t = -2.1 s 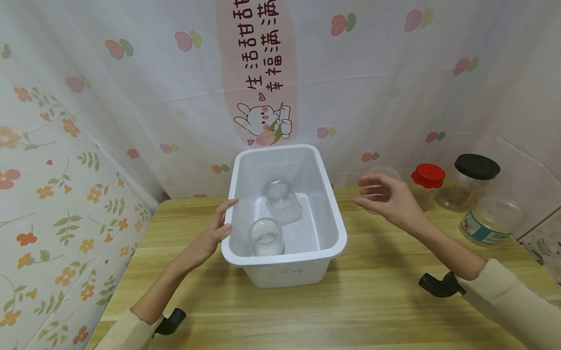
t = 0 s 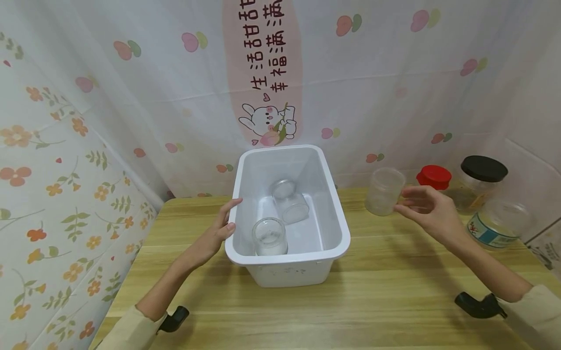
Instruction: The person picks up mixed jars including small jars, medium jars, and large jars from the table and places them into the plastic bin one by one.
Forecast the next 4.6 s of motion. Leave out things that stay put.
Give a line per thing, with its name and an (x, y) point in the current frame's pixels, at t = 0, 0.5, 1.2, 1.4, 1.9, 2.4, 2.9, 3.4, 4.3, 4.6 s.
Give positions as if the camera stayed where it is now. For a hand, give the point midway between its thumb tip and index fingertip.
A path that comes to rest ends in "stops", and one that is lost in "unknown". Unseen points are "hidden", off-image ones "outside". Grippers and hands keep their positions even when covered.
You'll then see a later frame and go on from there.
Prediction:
right hand: (404, 201) (410, 199) (417, 199) (419, 198) (415, 192) (408, 189) (403, 186) (399, 182) stops

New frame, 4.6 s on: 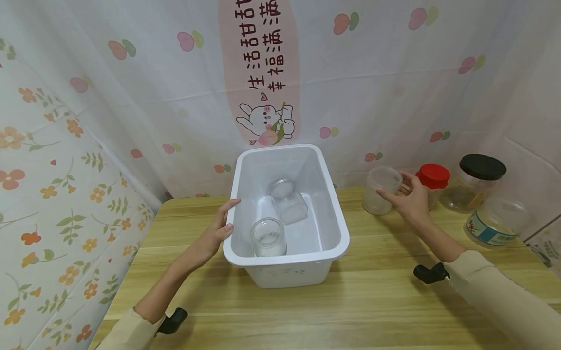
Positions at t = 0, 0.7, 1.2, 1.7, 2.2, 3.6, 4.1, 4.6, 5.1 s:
translucent plastic jar with clear lid: (381, 191) (380, 189) (377, 190) (378, 185) (375, 179) (366, 164) (360, 159) (352, 154) (343, 153)
right hand: (394, 181) (394, 179) (392, 180) (393, 173) (390, 168) (381, 152) (374, 147) (362, 145) (353, 145)

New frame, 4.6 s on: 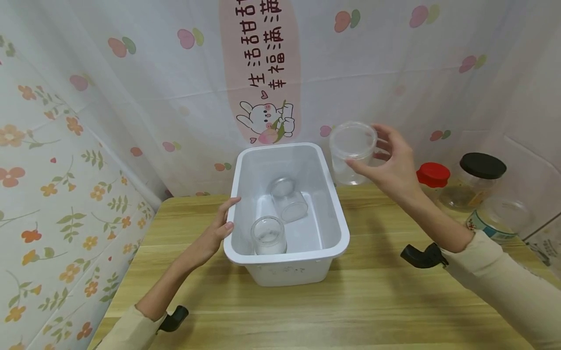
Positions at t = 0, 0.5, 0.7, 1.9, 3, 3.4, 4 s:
translucent plastic jar with clear lid: (352, 153) (344, 151) (341, 150) (309, 156) (306, 238) stops
right hand: (363, 144) (353, 143) (349, 142) (314, 151) (346, 166) (363, 171) (371, 182)

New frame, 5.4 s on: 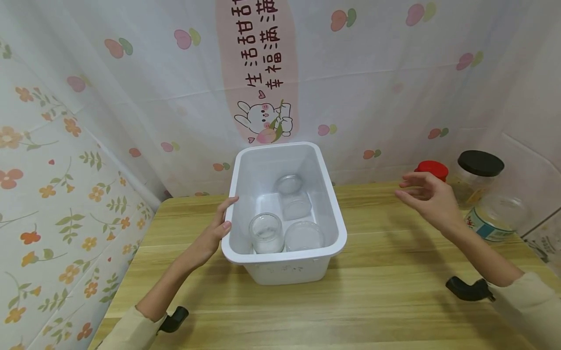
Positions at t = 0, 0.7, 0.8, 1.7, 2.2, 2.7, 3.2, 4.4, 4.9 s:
right hand: (405, 188) (434, 190) (437, 190) (477, 189) (498, 188) (507, 188) (511, 194) (514, 208) (512, 207)

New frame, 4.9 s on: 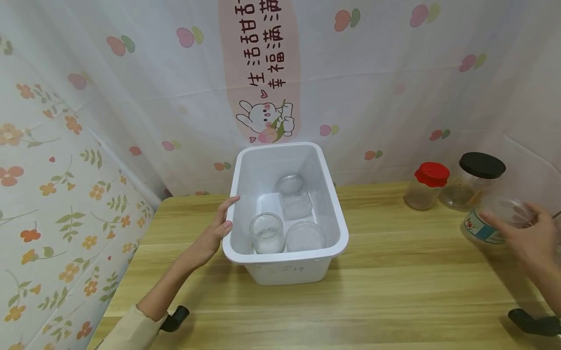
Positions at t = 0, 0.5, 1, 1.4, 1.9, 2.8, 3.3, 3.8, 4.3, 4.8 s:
wide clear jar with teal label: (494, 219) (488, 216) (478, 213) (470, 209) (460, 207) (444, 203) (433, 199) (426, 197) (418, 196) (412, 195)
right hand: (513, 209) (500, 205) (490, 203) (479, 199) (469, 197) (453, 194) (444, 191) (435, 187) (426, 187) (418, 186)

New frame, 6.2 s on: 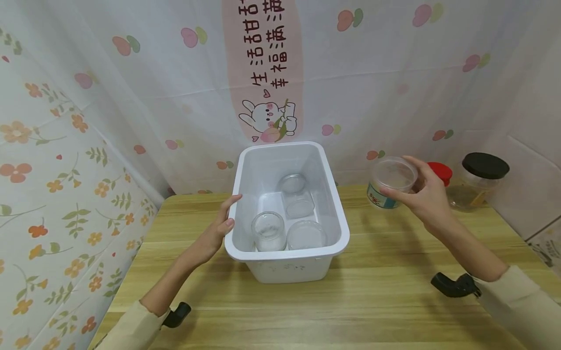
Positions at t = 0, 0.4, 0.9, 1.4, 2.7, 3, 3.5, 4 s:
wide clear jar with teal label: (391, 183) (381, 178) (376, 172) (370, 167) (348, 154) (342, 152) (328, 152) (311, 155)
right hand: (397, 173) (387, 167) (383, 160) (376, 153) (349, 145) (341, 146) (325, 148) (308, 152)

